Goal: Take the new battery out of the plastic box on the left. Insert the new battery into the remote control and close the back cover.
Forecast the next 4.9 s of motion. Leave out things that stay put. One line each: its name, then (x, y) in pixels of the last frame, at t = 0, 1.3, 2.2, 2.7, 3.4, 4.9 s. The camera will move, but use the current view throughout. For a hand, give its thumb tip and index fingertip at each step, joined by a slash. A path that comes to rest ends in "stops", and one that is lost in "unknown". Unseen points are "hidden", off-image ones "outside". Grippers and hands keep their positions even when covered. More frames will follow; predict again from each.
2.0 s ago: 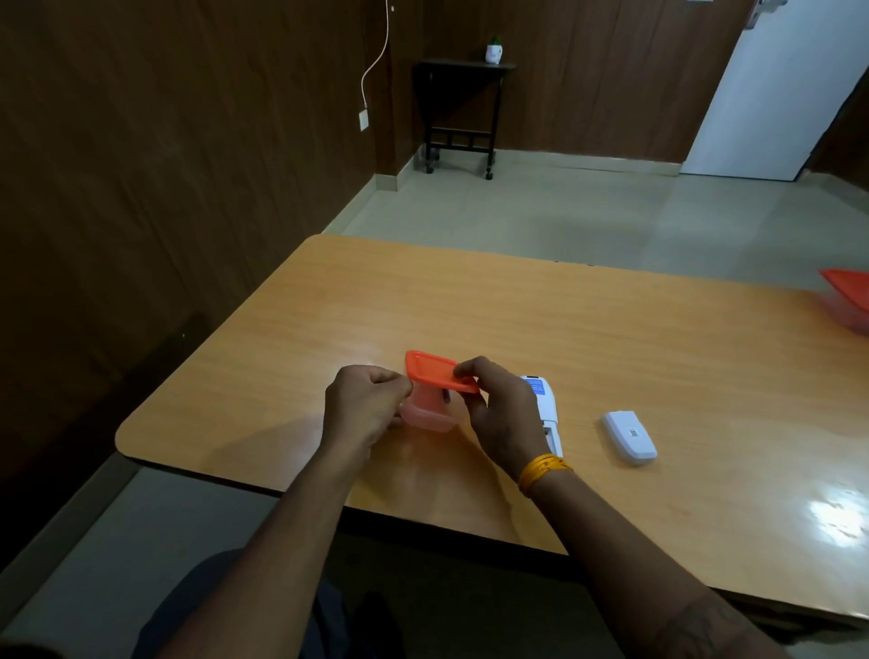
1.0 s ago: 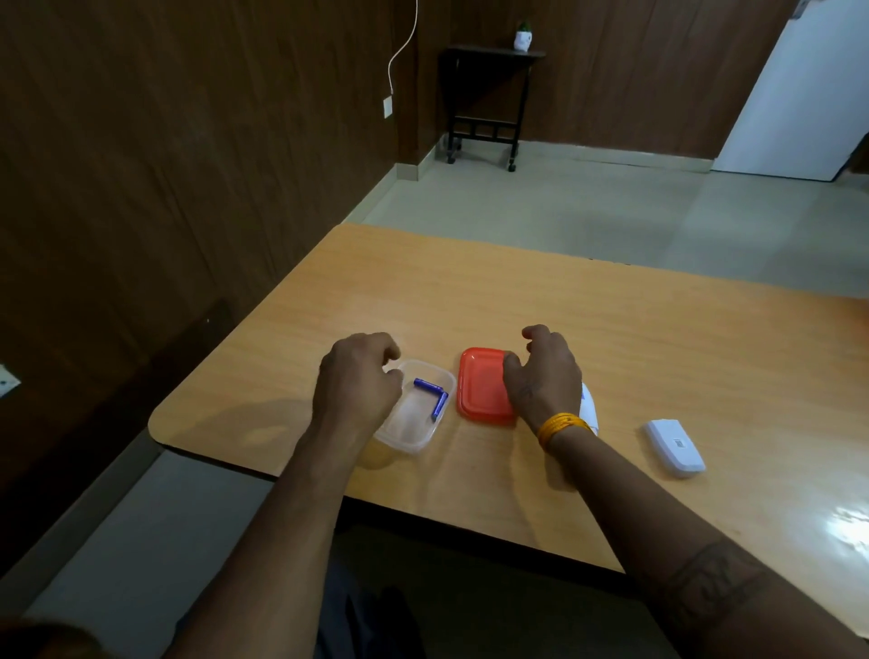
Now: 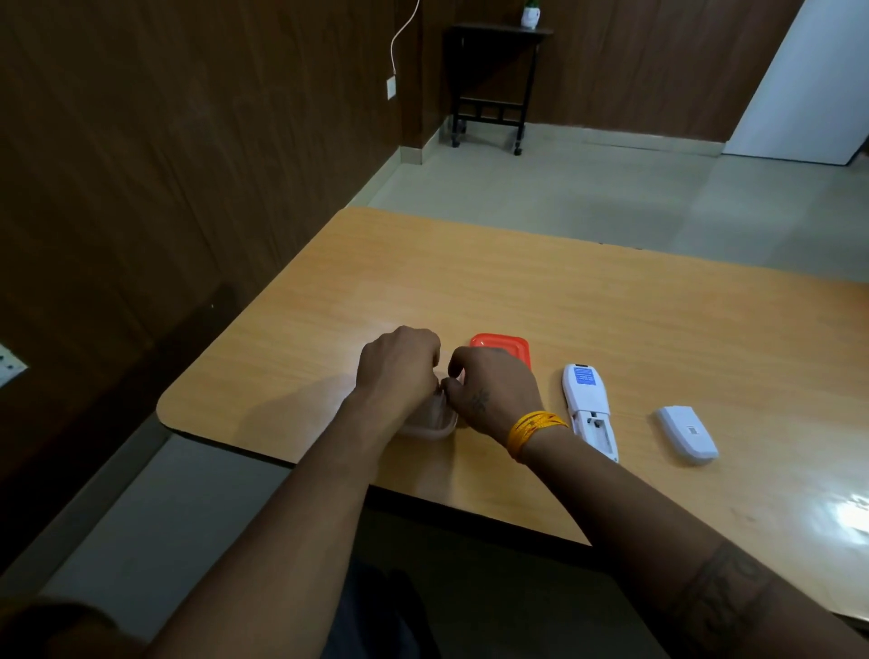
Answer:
blue battery: hidden (493, 358) (584, 450) (582, 447) (593, 433) (592, 429)
blue battery: hidden (532, 379) (600, 416) (591, 435) (607, 441) (601, 432)
left hand: (425, 368)/(428, 356) (491, 357)/(486, 361) (599, 455)/(596, 400) (598, 454)/(585, 394) (601, 444)/(594, 407) (601, 449)/(583, 398)
right hand: (447, 373)/(452, 367) (533, 385)/(531, 369) (594, 407)/(601, 400) (589, 426)/(589, 417) (615, 443)/(606, 425) (599, 448)/(608, 444)

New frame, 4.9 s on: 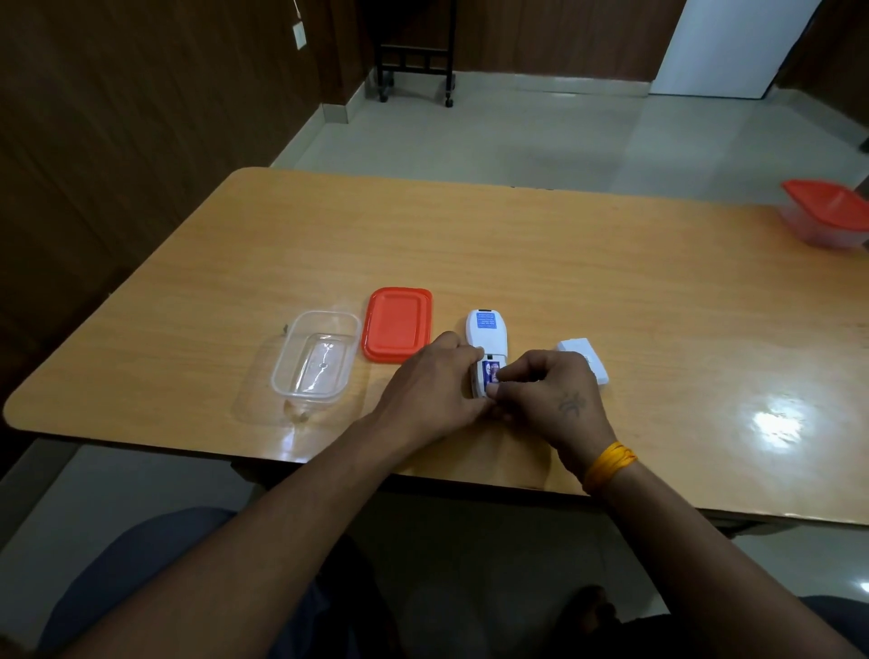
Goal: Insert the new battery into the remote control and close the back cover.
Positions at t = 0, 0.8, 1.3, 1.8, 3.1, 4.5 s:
white remote control: (486, 353) (489, 357) (498, 354) (512, 342) (517, 332) (530, 359)
white battery cover: (587, 360) (587, 360) (578, 357) (583, 346) (527, 369) (532, 384)
left hand: (494, 389)/(479, 342) (503, 374)/(473, 345) (510, 364)/(475, 353) (529, 368)/(506, 344) (490, 309)/(547, 336) (501, 328)/(491, 321)
right hand: (493, 388)/(500, 383) (515, 358)/(521, 371) (558, 361)/(601, 349) (570, 347)/(588, 351) (511, 364)/(529, 355) (543, 350)/(544, 346)

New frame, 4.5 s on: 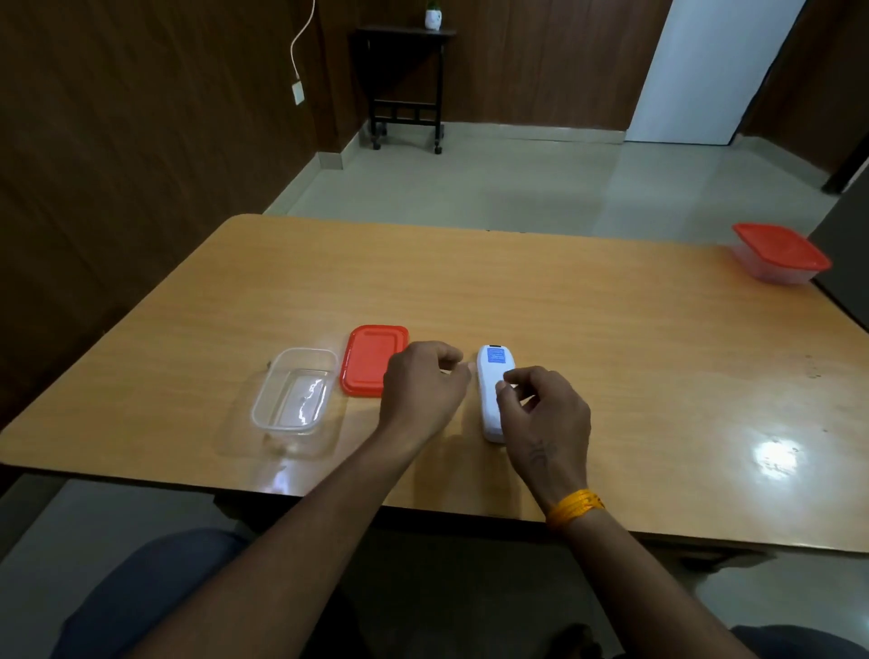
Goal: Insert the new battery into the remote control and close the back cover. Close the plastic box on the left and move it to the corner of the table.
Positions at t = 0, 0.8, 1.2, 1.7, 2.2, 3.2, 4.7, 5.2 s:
small clear plastic box: (295, 391) (295, 391) (295, 391) (295, 391) (295, 391) (296, 413) (349, 390) (291, 368)
red plastic lid: (373, 359) (384, 349) (390, 344) (365, 340) (313, 372) (305, 381) (354, 372) (296, 349)
left hand: (466, 363)/(458, 356) (390, 379)/(399, 382) (389, 358)/(400, 372) (336, 343)/(344, 342) (277, 367)/(273, 377) (262, 380)/(250, 390) (326, 304)/(336, 360) (247, 325)/(245, 334)
right hand: (505, 383)/(507, 379) (412, 365)/(426, 370) (412, 354)/(424, 347) (369, 343)/(384, 333) (331, 370)/(339, 385) (315, 378)/(327, 391) (363, 306)/(356, 361) (316, 314)/(327, 336)

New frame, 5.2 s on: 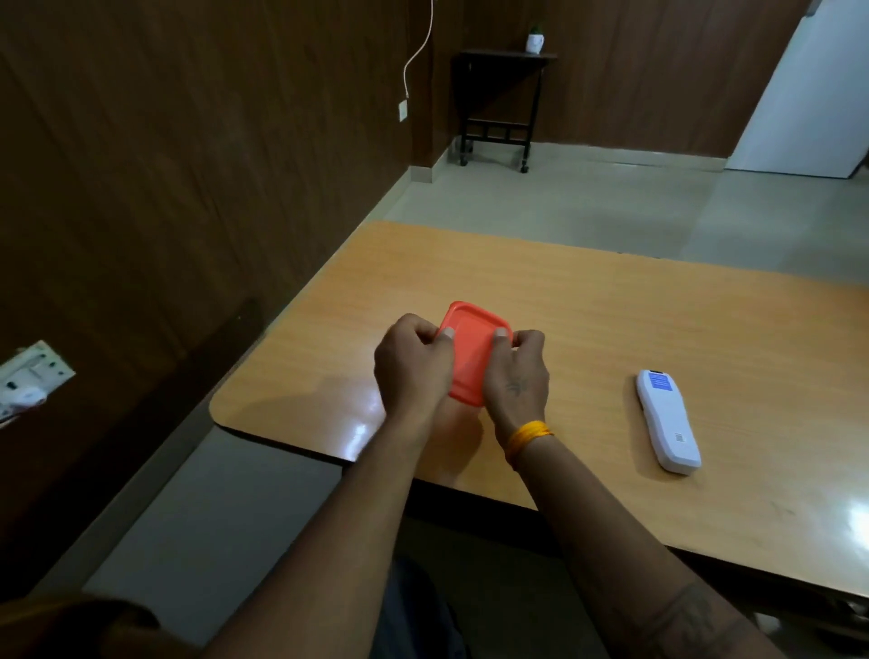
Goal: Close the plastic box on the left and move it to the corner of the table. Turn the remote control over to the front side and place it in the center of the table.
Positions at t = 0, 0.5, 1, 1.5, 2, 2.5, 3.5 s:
small clear plastic box: (468, 370) (309, 373) (261, 393) (265, 384) stops
red plastic lid: (471, 352) (311, 357) (262, 371) stops
white remote control: (668, 421) (668, 421) (668, 421) (668, 421) (668, 421) (655, 408) (604, 340)
left hand: (443, 325)/(439, 333) (268, 359)/(278, 346) (220, 367)/(228, 363) (243, 321)/(249, 315) (515, 351)/(521, 356) (636, 376)/(644, 380) (596, 334)/(593, 331)
right hand: (507, 321)/(506, 343) (331, 360)/(342, 349) (284, 369)/(295, 373) (347, 331)/(341, 348) (590, 355)/(578, 369) (640, 416)/(678, 401) (632, 339)/(619, 340)

